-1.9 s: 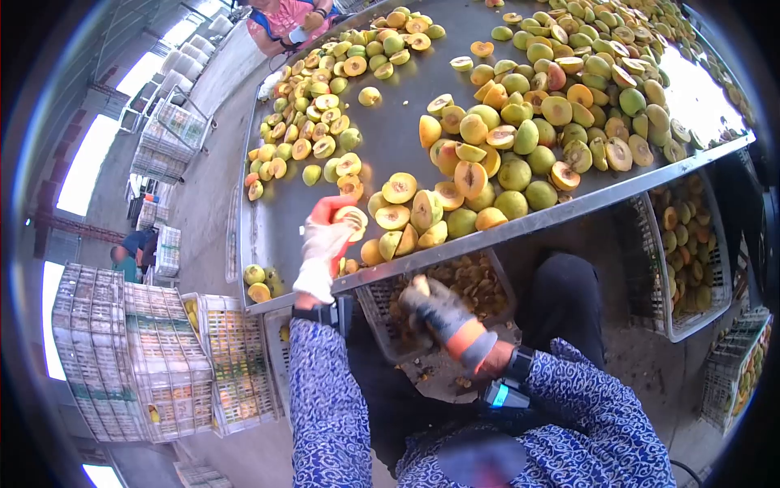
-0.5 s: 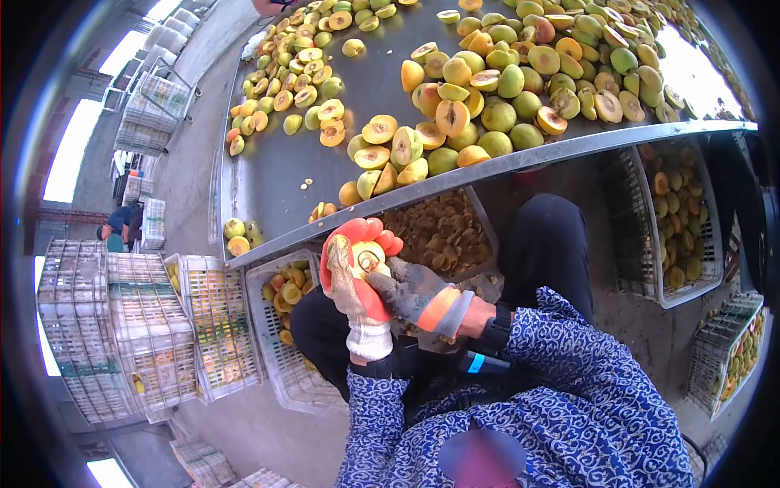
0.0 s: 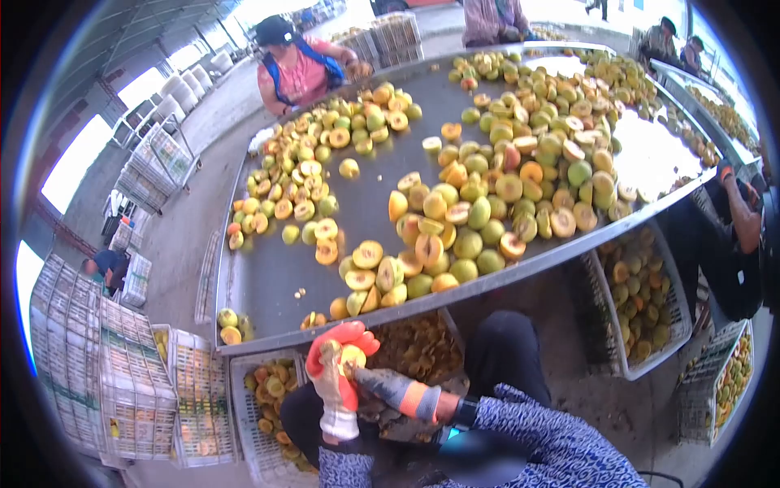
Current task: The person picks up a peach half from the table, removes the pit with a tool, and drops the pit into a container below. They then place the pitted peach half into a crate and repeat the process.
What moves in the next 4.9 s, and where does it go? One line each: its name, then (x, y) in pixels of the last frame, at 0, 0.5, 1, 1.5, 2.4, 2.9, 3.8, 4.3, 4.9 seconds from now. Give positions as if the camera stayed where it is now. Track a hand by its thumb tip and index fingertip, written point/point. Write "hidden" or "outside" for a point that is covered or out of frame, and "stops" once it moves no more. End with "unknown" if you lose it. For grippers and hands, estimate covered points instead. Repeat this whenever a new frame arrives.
metal pitting tool: (351, 370) hidden hidden hidden hidden hidden (354, 350) (357, 368) (355, 375)
yellow peach half: (351, 359) (359, 363) (377, 344) (306, 326) hidden hidden hidden hidden hidden
yellow peach half: (360, 279) (360, 279) (360, 279) (360, 279) (357, 270) (402, 325) (344, 349) (352, 359) (357, 362)
left hand: (331, 345)/(354, 337) (349, 349)/(358, 336) (360, 333)/(374, 326) (283, 309)/(300, 297) (356, 270)/(350, 245) (412, 328)/(406, 297) (314, 340)/(336, 322) (318, 351)/(347, 337) (332, 335)/(358, 340)
right hand: (353, 373)/(346, 389) (363, 358)/(345, 365) (372, 343)/(354, 351) (370, 349)/(358, 364) (379, 328)/(365, 333) (393, 335)/(383, 329) (357, 362)/(356, 364) (353, 375)/(354, 376) (354, 382)/(347, 385)

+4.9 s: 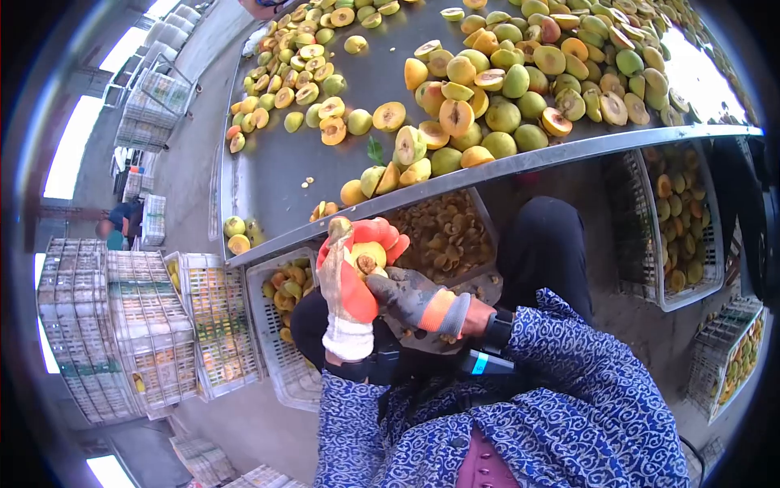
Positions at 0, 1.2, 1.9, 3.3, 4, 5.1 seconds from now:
metal pitting tool: (369, 273) (366, 276) (378, 251) (371, 249) (367, 256) (387, 250)
orange-yellow peach half: (352, 193) (352, 193) (352, 193) (360, 247) (356, 245) (363, 236)
left hand: (335, 225)/(370, 229) (344, 257)/(381, 249) (228, 260)/(220, 250) (329, 230)/(342, 206) (324, 225)/(342, 203) (346, 216)/(363, 202)
right hand: (367, 283)/(361, 287) (377, 277)/(394, 302) (391, 245)/(388, 278) (369, 261)/(366, 262) (369, 261)/(360, 275) (380, 279)/(371, 269)

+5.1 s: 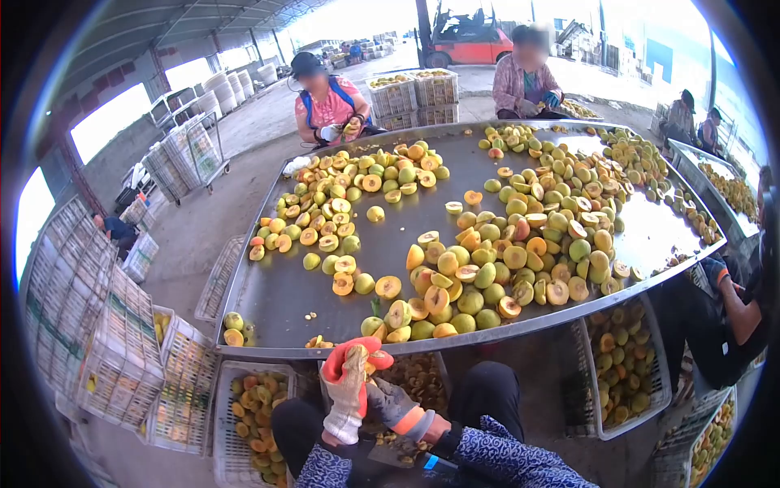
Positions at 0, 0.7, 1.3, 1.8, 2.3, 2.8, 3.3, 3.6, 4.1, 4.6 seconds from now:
metal pitting tool: (370, 381) (374, 376) (377, 372) (376, 361) (369, 361) (362, 376) (356, 378) (346, 384) (341, 384) (356, 386)
yellow-green peach half: (373, 328) (373, 328) (373, 328) (374, 329) (362, 359) (364, 364) (354, 371) (345, 377) (351, 376) (368, 374)
left hand: (358, 350)/(368, 345) (361, 350)/(374, 345) (237, 353)/(235, 346) (377, 314)/(377, 302) (342, 348)/(351, 332) (345, 349)/(365, 343) (310, 350)/(355, 345) (323, 342)/(353, 358) (317, 356)/(340, 361) (351, 360)/(365, 365)
right hand: (362, 399)/(355, 392) (368, 387)/(366, 398) (380, 373)/(377, 393) (377, 365)/(368, 386) (366, 369)/(362, 369) (359, 383)/(358, 380) (353, 389)/(347, 387) (346, 398)/(340, 395) (343, 385)/(334, 401) (358, 384)/(363, 409)

